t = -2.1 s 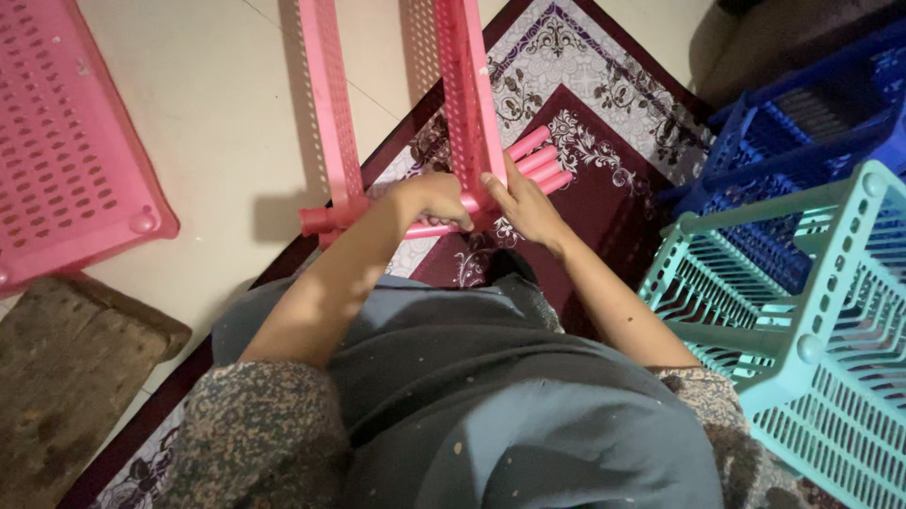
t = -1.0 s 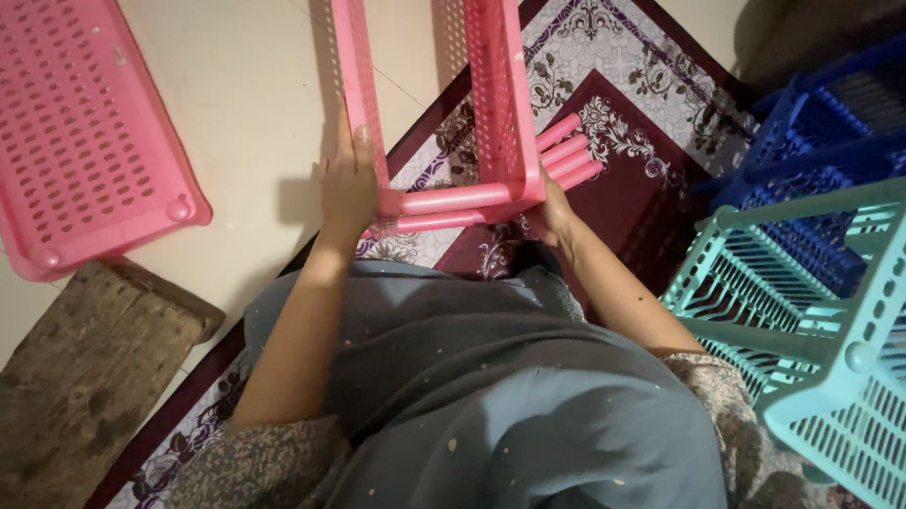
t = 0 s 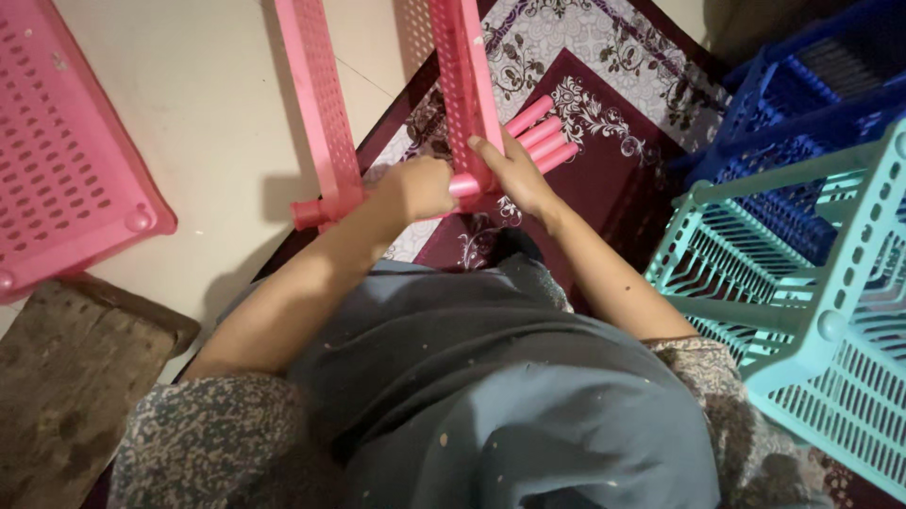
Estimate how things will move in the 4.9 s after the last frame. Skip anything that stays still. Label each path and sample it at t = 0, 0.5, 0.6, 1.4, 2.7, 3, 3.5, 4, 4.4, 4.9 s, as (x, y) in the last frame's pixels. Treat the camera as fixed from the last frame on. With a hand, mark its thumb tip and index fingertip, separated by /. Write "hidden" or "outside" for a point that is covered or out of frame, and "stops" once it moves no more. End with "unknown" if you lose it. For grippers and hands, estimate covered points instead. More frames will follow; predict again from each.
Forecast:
left hand: (449, 204)/(436, 194) (451, 211)/(435, 202) (453, 215)/(433, 206) (453, 205)/(442, 194) (451, 204)/(442, 194) (457, 203)/(445, 194) (449, 176)/(449, 171) (420, 225)/(416, 202) (414, 215)/(411, 199) (415, 215)/(411, 202)
right hand: (475, 144)/(472, 124) (477, 154)/(470, 134) (478, 154)/(470, 137) (473, 146)/(464, 131) (472, 150)/(463, 130) (474, 139)/(469, 124) (503, 175)/(480, 176) (473, 209)/(479, 197) (468, 207)/(474, 201) (470, 206)/(473, 202)

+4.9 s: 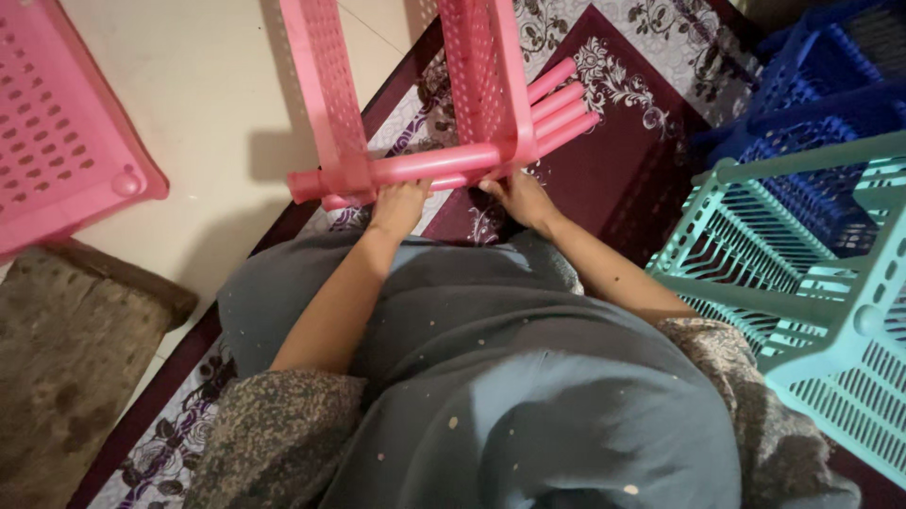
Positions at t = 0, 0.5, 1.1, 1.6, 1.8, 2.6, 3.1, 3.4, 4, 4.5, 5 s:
pink two-tier plastic rack: (408, 85) (415, 80) (408, 59) (410, 58) (410, 51) (413, 74) (416, 72) (409, 69) (411, 59) (419, 46) (419, 48)
left hand: (427, 196)/(424, 182) (444, 217)/(457, 195) (365, 110)/(300, 49) (348, 112)/(306, 55) (345, 110)/(301, 48) (464, 205)/(443, 191) (464, 198)/(447, 184) (454, 185)/(444, 175) (468, 202)/(447, 196) (458, 169)/(454, 165) (436, 178)/(430, 173)
right hand: (484, 188)/(487, 184) (545, 115)/(514, 123) (504, 103)/(492, 103) (492, 146)/(484, 129) (492, 148)/(485, 135) (489, 137)/(481, 118) (494, 133)/(486, 121) (493, 129)/(483, 116) (492, 131)/(484, 120) (499, 127)/(489, 114) (502, 129)/(493, 117)

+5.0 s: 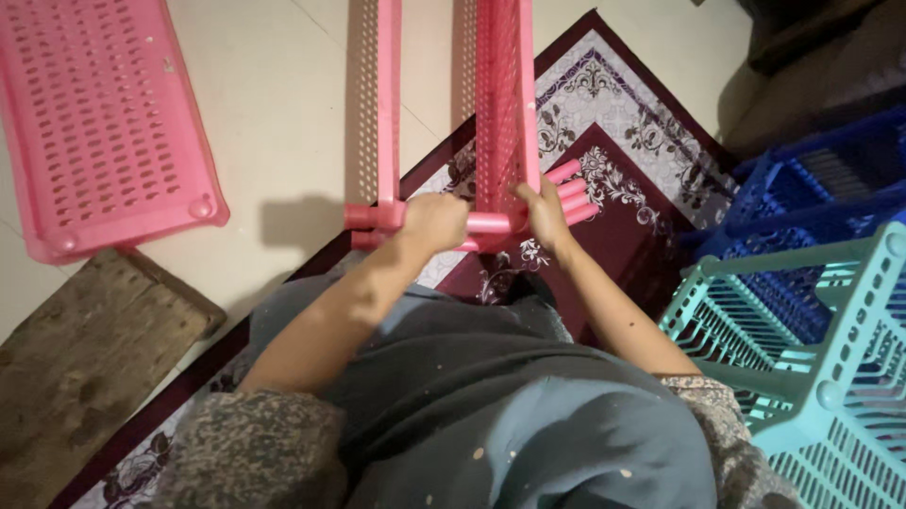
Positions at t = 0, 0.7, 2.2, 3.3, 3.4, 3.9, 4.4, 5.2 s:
pink two-tier plastic rack: (456, 116) (445, 122) (444, 132) (429, 122) (428, 127) (431, 120) (436, 82) (449, 66)
left hand: (456, 227)/(451, 222) (468, 228)/(465, 221) (475, 232)/(470, 225) (412, 251)/(420, 226) (414, 249)/(418, 229) (431, 253)/(429, 234) (459, 256)/(434, 230) (426, 205)/(419, 205)
right hand: (520, 191)/(513, 180) (512, 187)/(507, 166) (513, 189)/(511, 159) (501, 248)/(496, 238) (495, 252)/(496, 242) (506, 234)/(511, 223) (538, 204)/(543, 186) (497, 219)/(494, 216)

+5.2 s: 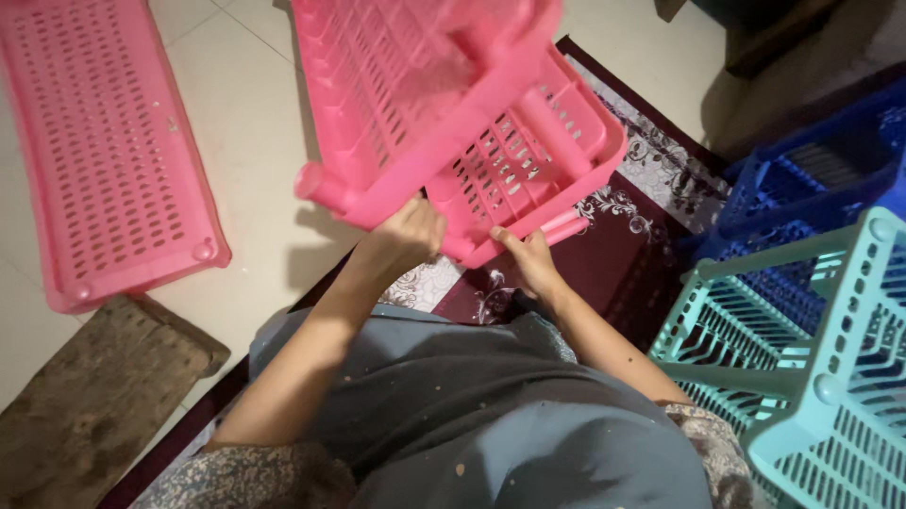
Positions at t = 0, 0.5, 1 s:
pink two-tier plastic rack: (439, 92) (451, 112) (441, 134)
left hand: (425, 220)/(419, 221) (416, 231)/(416, 217) (416, 275)/(420, 266)
right hand: (495, 229)/(493, 226) (456, 258)/(445, 263) (467, 269)/(460, 261)

